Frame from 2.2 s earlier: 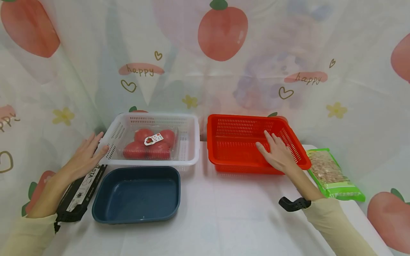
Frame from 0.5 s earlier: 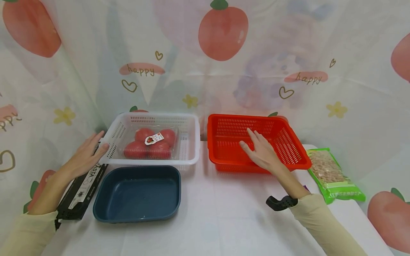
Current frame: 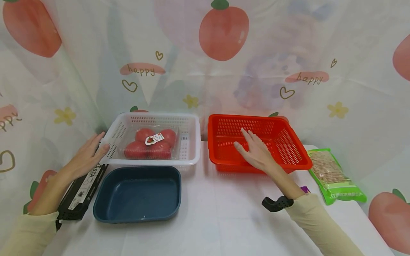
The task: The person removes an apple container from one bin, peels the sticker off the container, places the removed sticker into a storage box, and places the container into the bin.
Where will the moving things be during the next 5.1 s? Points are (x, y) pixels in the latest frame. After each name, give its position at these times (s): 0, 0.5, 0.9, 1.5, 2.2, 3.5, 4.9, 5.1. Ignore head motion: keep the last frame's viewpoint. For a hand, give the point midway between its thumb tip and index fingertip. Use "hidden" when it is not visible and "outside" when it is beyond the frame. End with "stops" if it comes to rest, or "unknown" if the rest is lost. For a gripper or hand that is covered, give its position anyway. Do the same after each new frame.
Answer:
left hand: (114, 139) (115, 138) (118, 136) (123, 136) (131, 136) (136, 130) (143, 134) (143, 133)
right hand: (245, 136) (238, 137) (232, 140) (222, 142) (207, 139) (194, 145) (199, 146) (200, 146)

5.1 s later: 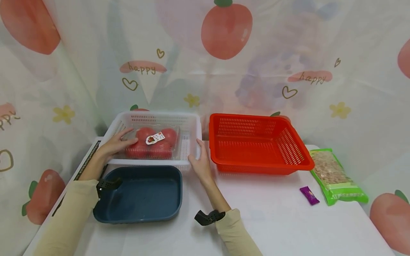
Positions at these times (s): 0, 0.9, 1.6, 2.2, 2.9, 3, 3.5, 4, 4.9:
clear plastic container of red apples: (151, 142) (154, 141) (156, 141) (155, 141) (154, 138) (153, 137) (154, 133) (152, 128) (147, 134)
white fruit label sticker: (155, 139) (158, 138) (160, 137) (159, 136) (159, 133) (158, 132) (158, 129) (156, 122) (152, 126)
left hand: (143, 133) (146, 132) (147, 132) (146, 131) (142, 128) (142, 127) (141, 124) (137, 119) (130, 121)

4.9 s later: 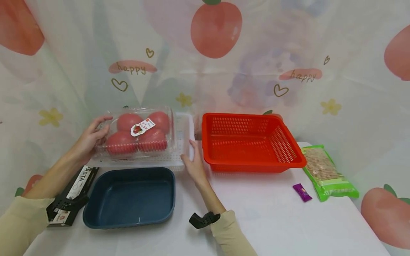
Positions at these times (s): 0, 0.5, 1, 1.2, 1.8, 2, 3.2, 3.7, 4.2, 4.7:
clear plastic container of red apples: (137, 135) (137, 143) (135, 149) (137, 153) (156, 165) (168, 168) (198, 187) (206, 198) (217, 200) (230, 206)
white fruit label sticker: (142, 127) (143, 138) (141, 144) (143, 147) (164, 160) (177, 162) (206, 182) (214, 193) (224, 198) (238, 202)
left hand: (120, 122) (118, 131) (116, 136) (118, 139) (136, 145) (148, 149) (174, 169) (186, 180) (197, 184) (211, 189)
right hand: (194, 146) (194, 144) (194, 138) (190, 138) (196, 147) (208, 147) (235, 169) (240, 179) (250, 183) (261, 188)

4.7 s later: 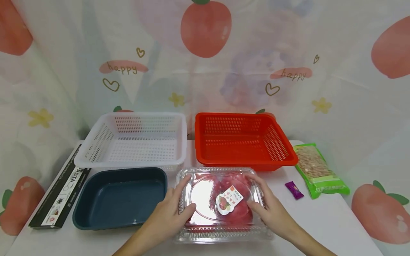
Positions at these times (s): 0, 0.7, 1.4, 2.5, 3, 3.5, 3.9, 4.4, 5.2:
clear plastic container of red apples: (221, 204) (237, 205) (242, 199) stops
white fruit label sticker: (229, 201) (246, 202) (249, 196) (244, 194) (248, 195) stops
left hand: (202, 188) (221, 189) (227, 185) (224, 185) (256, 186) (264, 188) (263, 187) (259, 189) (256, 189)
right hand: (252, 186) (267, 188) (270, 184) (266, 181) stops

